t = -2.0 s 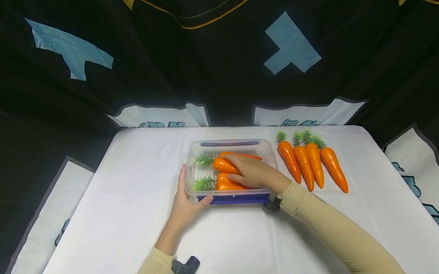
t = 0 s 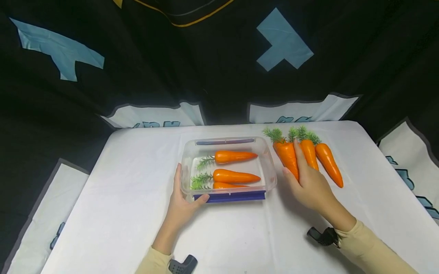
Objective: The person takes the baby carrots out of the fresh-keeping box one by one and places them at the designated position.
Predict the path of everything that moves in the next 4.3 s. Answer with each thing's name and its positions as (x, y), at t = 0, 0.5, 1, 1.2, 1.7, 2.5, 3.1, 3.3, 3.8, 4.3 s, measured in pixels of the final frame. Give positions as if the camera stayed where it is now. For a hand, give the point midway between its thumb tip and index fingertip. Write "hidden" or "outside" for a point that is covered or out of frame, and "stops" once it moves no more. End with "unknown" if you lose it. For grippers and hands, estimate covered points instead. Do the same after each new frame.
orange toy carrot: (289, 160) (294, 169) (290, 180) (289, 181) (287, 182) (285, 198) stops
right hand: (282, 155) (288, 164) (284, 173) (282, 174) (281, 174) (275, 160) (226, 159) (221, 163) (217, 169) (217, 172)

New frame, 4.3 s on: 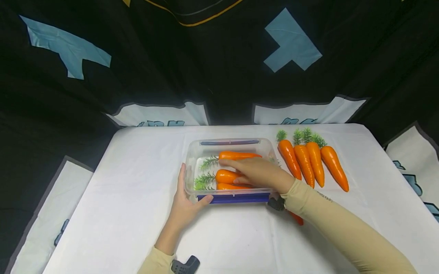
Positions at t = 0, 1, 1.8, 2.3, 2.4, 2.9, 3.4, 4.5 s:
orange toy carrot: (234, 178) (235, 174) (236, 173) (240, 159) (246, 153) (285, 150) (311, 174) (307, 190)
right hand: (221, 173) (222, 171) (221, 170) (225, 149) (230, 143) (273, 139) (299, 163) (297, 175)

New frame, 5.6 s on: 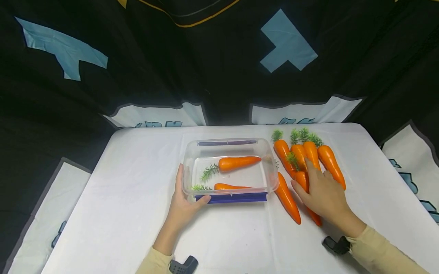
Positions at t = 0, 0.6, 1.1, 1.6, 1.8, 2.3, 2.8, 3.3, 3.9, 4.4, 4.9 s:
orange toy carrot: (232, 187) (232, 187) (232, 187) (232, 187) (232, 187) (232, 186) (236, 183) (236, 182) (234, 175) (239, 159) (270, 160)
right hand: (292, 170) (258, 152) (227, 170) (224, 180) (223, 180) (223, 184) (225, 178) (222, 180) (219, 173) (223, 154) (256, 150)

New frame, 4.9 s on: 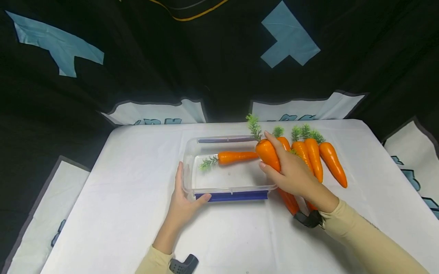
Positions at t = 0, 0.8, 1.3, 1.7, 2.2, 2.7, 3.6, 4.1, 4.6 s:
orange toy carrot: (271, 158) (319, 175) (327, 182) (327, 185) (326, 188) (326, 191) (327, 195) stops
right hand: (257, 148) (309, 162) (316, 169) (315, 171) (315, 171) (314, 175) (315, 166) (289, 146) (251, 141)

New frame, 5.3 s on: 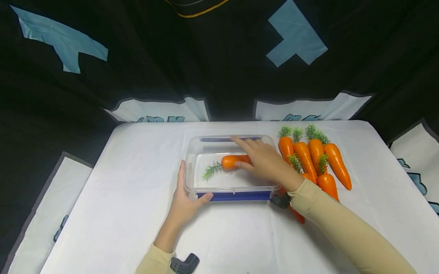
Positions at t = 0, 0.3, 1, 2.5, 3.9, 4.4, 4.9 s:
orange toy carrot: (240, 161) (240, 161) (240, 165) (243, 168) (242, 166) (246, 155) (276, 151)
right hand: (227, 151) (227, 157) (229, 168) (233, 166) (229, 161) (230, 148) (261, 142)

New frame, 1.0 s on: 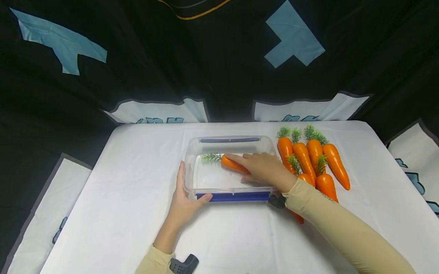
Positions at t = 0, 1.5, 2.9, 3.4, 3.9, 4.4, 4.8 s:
orange toy carrot: (239, 166) (242, 168) (241, 166) (245, 155) (275, 152) (322, 164) (345, 178)
right hand: (229, 168) (232, 167) (228, 162) (229, 149) (259, 142) (310, 156) (333, 166)

